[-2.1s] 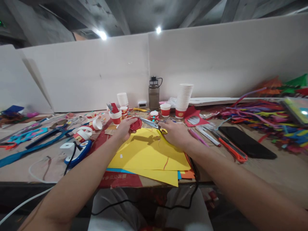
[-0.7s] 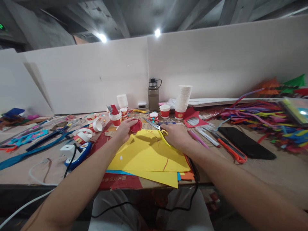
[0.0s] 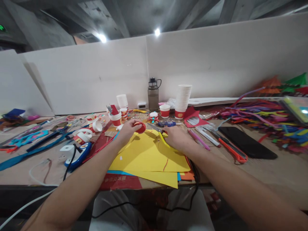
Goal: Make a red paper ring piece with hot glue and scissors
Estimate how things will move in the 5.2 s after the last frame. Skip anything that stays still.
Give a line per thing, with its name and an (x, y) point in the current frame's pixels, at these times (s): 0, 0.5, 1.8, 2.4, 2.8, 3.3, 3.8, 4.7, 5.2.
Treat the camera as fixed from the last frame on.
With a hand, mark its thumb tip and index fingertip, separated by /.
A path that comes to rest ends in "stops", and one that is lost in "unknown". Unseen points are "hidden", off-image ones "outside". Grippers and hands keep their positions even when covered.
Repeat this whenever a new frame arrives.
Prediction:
red paper ring piece: (140, 128) (140, 130) (142, 130) (148, 128) (148, 129) (148, 128) (147, 126) (149, 130) (149, 129)
yellow-handled scissors: (159, 130) (158, 134) (155, 134) (159, 140) stops
left hand: (144, 125)/(142, 124) (143, 125)/(142, 123) (144, 125)/(143, 125) (148, 127)/(147, 127) (148, 128)/(148, 127) (146, 126)/(146, 127) (149, 130)/(148, 128) (150, 134)/(152, 131) (149, 126)/(148, 129)
right hand: (166, 137)/(162, 132) (161, 140)/(163, 136) (154, 136)/(153, 126) (151, 131)/(146, 129) (151, 131)/(147, 130) (149, 134)/(147, 134) (150, 130)/(148, 128) (153, 132)/(150, 130) (152, 130)/(151, 130)

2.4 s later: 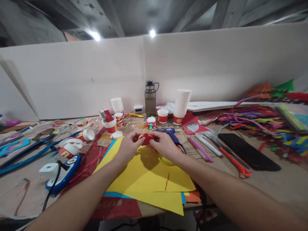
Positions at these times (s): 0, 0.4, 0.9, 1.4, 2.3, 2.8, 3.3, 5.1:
red paper ring piece: (146, 139) (145, 140) (146, 139) (144, 137) (147, 141) (147, 141) (142, 141) (144, 151)
yellow-handled scissors: (163, 157) (163, 157) (163, 157) (163, 157) (163, 157) (163, 157) (152, 148) (155, 143)
left hand: (146, 137)/(144, 137) (145, 138)/(145, 137) (144, 136)/(143, 136) (147, 141)/(145, 137) (148, 145)/(150, 141) (146, 137)/(146, 139) (142, 138)/(141, 138) (163, 200)/(169, 219)
right hand: (149, 141)/(144, 139) (149, 141)/(144, 141) (147, 145)/(145, 145) (149, 141)/(145, 138) (151, 143)/(147, 140) (150, 141)/(149, 140) (155, 142)/(157, 141) (158, 148)/(158, 144)

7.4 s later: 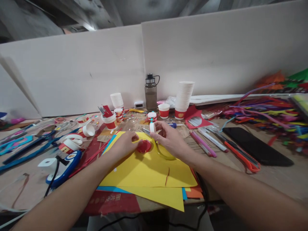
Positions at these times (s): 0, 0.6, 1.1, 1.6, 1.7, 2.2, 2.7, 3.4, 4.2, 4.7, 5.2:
red paper ring piece: (144, 146) (141, 134) (145, 134) (145, 133) (144, 132) (143, 134) stops
white paper cup bottom: (153, 129) (150, 135) (150, 133) (151, 132) (151, 131) (149, 134) (149, 134) (148, 136) (148, 136) (149, 135) (151, 134)
left hand: (141, 140)/(138, 141) (139, 133)/(137, 130) (147, 137)/(147, 128) (147, 139)/(147, 125) (147, 139)/(146, 124) (146, 140)/(146, 124) (146, 140)/(147, 125) (147, 141)/(148, 126) (148, 143)/(149, 127) (147, 143)/(147, 126) (135, 125)/(140, 125)
right hand: (151, 133)/(151, 126) (149, 141)/(149, 129) (151, 140)/(150, 126) (152, 139)/(150, 125) (152, 139)/(151, 123) (150, 141)/(148, 127) (150, 140)/(149, 125) (149, 143)/(148, 129) (150, 143)/(147, 129) (149, 142)/(148, 129) (150, 139)/(151, 129)

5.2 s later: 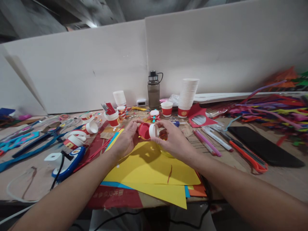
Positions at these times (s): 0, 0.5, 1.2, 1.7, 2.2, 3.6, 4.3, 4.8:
left hand: (137, 123)/(142, 122) (144, 130)/(146, 120) (148, 136)/(148, 126) (149, 139)/(148, 122) (148, 139)/(149, 123) (150, 140)/(150, 125) (150, 140)/(149, 126) (149, 139)/(149, 128)
right hand: (153, 137)/(153, 127) (152, 135)/(152, 127) (153, 137)/(154, 124) (152, 139)/(152, 126) (151, 140)/(152, 126) (150, 142)/(150, 128) stops

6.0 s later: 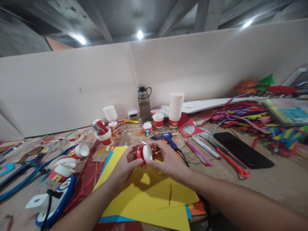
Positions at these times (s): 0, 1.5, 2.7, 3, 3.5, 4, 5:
red paper ring piece: (141, 154) (140, 172) stops
white paper cup bottom: (148, 154) (150, 157) (146, 150) (147, 153) (147, 153) (142, 148) (147, 156)
left hand: (144, 160)/(144, 146) (148, 160)/(146, 160) (143, 157)/(140, 155) (145, 161)/(141, 158) (144, 157)/(144, 154) (139, 151)/(141, 151) (143, 157)/(144, 155)
right hand: (147, 162)/(148, 148) (147, 162)/(148, 150) (151, 156)/(151, 144) (151, 152)/(150, 150) (151, 153)/(150, 151) (151, 154)/(150, 143) (147, 166)/(145, 146)

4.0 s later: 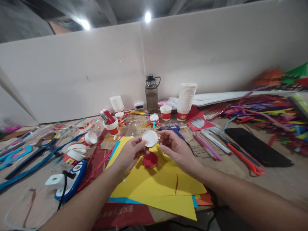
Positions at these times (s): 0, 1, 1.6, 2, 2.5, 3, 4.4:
red paper ring piece: (150, 160) (150, 160) (150, 160) (150, 160) (150, 160) (150, 160) (146, 151)
white paper cup bottom: (150, 139) (155, 146) (156, 148) (157, 150) (157, 151) (157, 151) (155, 155)
left hand: (147, 141)/(149, 142) (151, 148)/(152, 145) (152, 149)/(153, 147) (152, 150)/(152, 148) (152, 150)/(152, 148) (148, 142)/(152, 149) (150, 146)/(148, 142)
right hand: (160, 145)/(159, 134) (155, 157)/(154, 137) (155, 158)/(154, 138) (156, 159)/(153, 139) (156, 160)/(153, 142) (155, 159)/(154, 141) (154, 166)/(150, 148)

